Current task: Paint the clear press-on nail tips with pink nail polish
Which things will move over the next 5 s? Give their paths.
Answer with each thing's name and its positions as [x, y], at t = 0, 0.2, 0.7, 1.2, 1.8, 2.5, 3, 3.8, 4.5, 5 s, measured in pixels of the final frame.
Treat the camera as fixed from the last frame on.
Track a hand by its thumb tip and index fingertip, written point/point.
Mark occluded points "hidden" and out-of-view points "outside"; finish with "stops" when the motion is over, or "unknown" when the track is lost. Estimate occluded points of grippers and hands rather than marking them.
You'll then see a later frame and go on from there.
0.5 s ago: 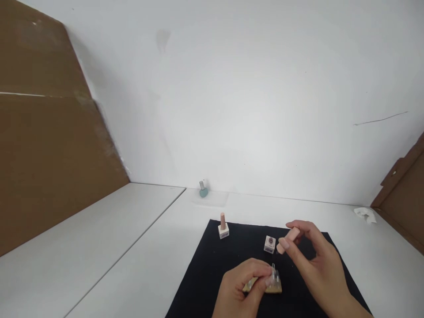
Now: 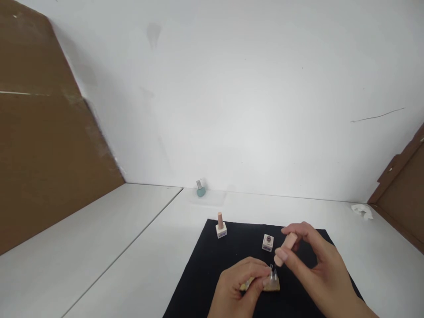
pink nail polish brush cap: [285, 250] [282, 244] [284, 251] [279, 252] [284, 239] [283, 243] [275, 257] [277, 247] [317, 226] [346, 224]
clear press-on nail tip: [271, 271] [273, 273] [271, 271] [268, 268] [270, 267] [269, 267] [265, 277] [272, 276] [238, 266] [249, 284]
left hand: [265, 275]/[275, 283] [267, 276]/[277, 284] [267, 276]/[274, 283] [274, 271]/[270, 278] [276, 271]/[273, 276] [273, 272]/[270, 278] [267, 274]/[269, 282] [267, 279]/[272, 287] [241, 263]/[239, 267] [247, 280]/[244, 287]
right hand: [279, 244]/[282, 237] [279, 244]/[281, 237] [278, 245]/[280, 240] [276, 244]/[278, 238] [278, 234]/[281, 230] [277, 240]/[278, 234] [273, 248]/[272, 240] [272, 244]/[274, 239] [312, 222]/[316, 218] [340, 217]/[344, 217]

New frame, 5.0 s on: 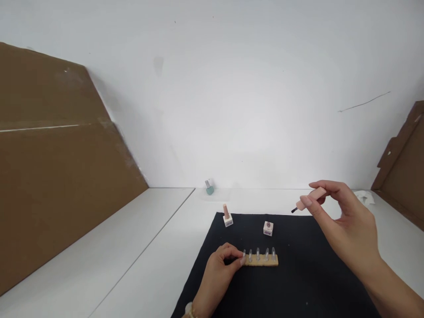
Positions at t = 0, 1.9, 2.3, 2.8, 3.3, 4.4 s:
pink nail polish brush cap: [311, 199] [397, 171] [398, 170] hidden hidden [275, 213]
clear press-on nail tip: [267, 253] [267, 253] [267, 253] [268, 251] [274, 257] [249, 217]
left hand: [246, 255]/[244, 261] [260, 286]/[265, 268] [263, 272]/[263, 256] [268, 261]/[265, 254] [269, 265]/[276, 267] [254, 216]/[250, 222]
right hand: [305, 194]/[311, 195] [384, 165]/[403, 155] [387, 164]/[404, 156] unknown

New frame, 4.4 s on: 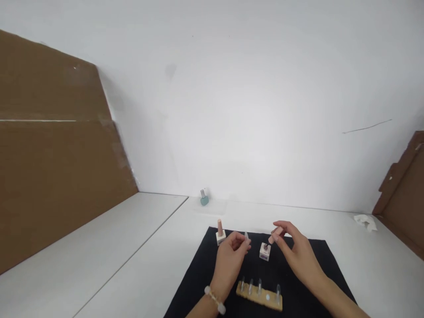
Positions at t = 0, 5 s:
pink nail polish brush cap: [276, 235] [281, 255]
right hand: [277, 231]/[274, 227] [274, 248]/[277, 246]

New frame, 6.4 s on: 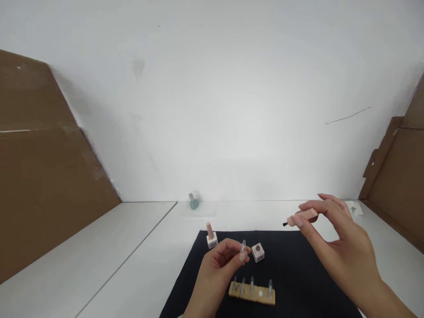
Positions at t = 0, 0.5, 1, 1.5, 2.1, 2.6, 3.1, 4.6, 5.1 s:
pink nail polish brush cap: [302, 217] [325, 215] [319, 218] [309, 222] [294, 227] [276, 292] [274, 294] [277, 304] [280, 269]
wooden nail tip holder: [252, 293] [252, 293] [252, 293] [252, 293] [252, 293] [261, 294] [261, 296] [259, 295] [257, 296]
clear press-on nail tip: [243, 247] [254, 268] [263, 285] [264, 285] [263, 282] [260, 290] [260, 291] [262, 305] [260, 290]
right hand: [300, 214]/[301, 219] [325, 211]/[324, 218] [315, 214]/[315, 220] [307, 219]/[308, 223] [291, 224]/[293, 230] [270, 273]/[261, 290] [263, 278]/[265, 294] [266, 288]/[268, 299] [271, 258]/[277, 269]

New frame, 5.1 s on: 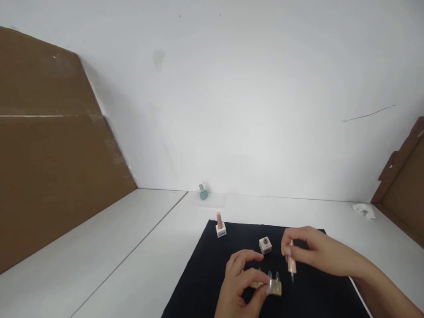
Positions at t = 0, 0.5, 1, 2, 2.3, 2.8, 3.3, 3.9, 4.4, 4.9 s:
pink nail polish brush cap: [291, 261] [304, 248] [304, 247] [301, 246] [300, 245] [295, 242] [278, 228] [275, 233] [273, 234] [269, 233]
left hand: [262, 281]/[269, 287] [257, 282]/[268, 287] [257, 283]/[269, 286] [254, 289]/[268, 274] [250, 294]/[254, 254] [250, 292]/[257, 272] [252, 291]/[259, 274] [252, 288]/[260, 276] [253, 284]/[261, 281] [251, 287]/[262, 282]
right hand: [283, 250]/[288, 261] [294, 233]/[300, 248] [294, 233]/[300, 248] [292, 231]/[298, 246] [291, 229]/[297, 245] [286, 230]/[279, 226] [277, 223]/[273, 216] [275, 231]/[268, 221] [273, 233]/[265, 221] [265, 229]/[258, 221]

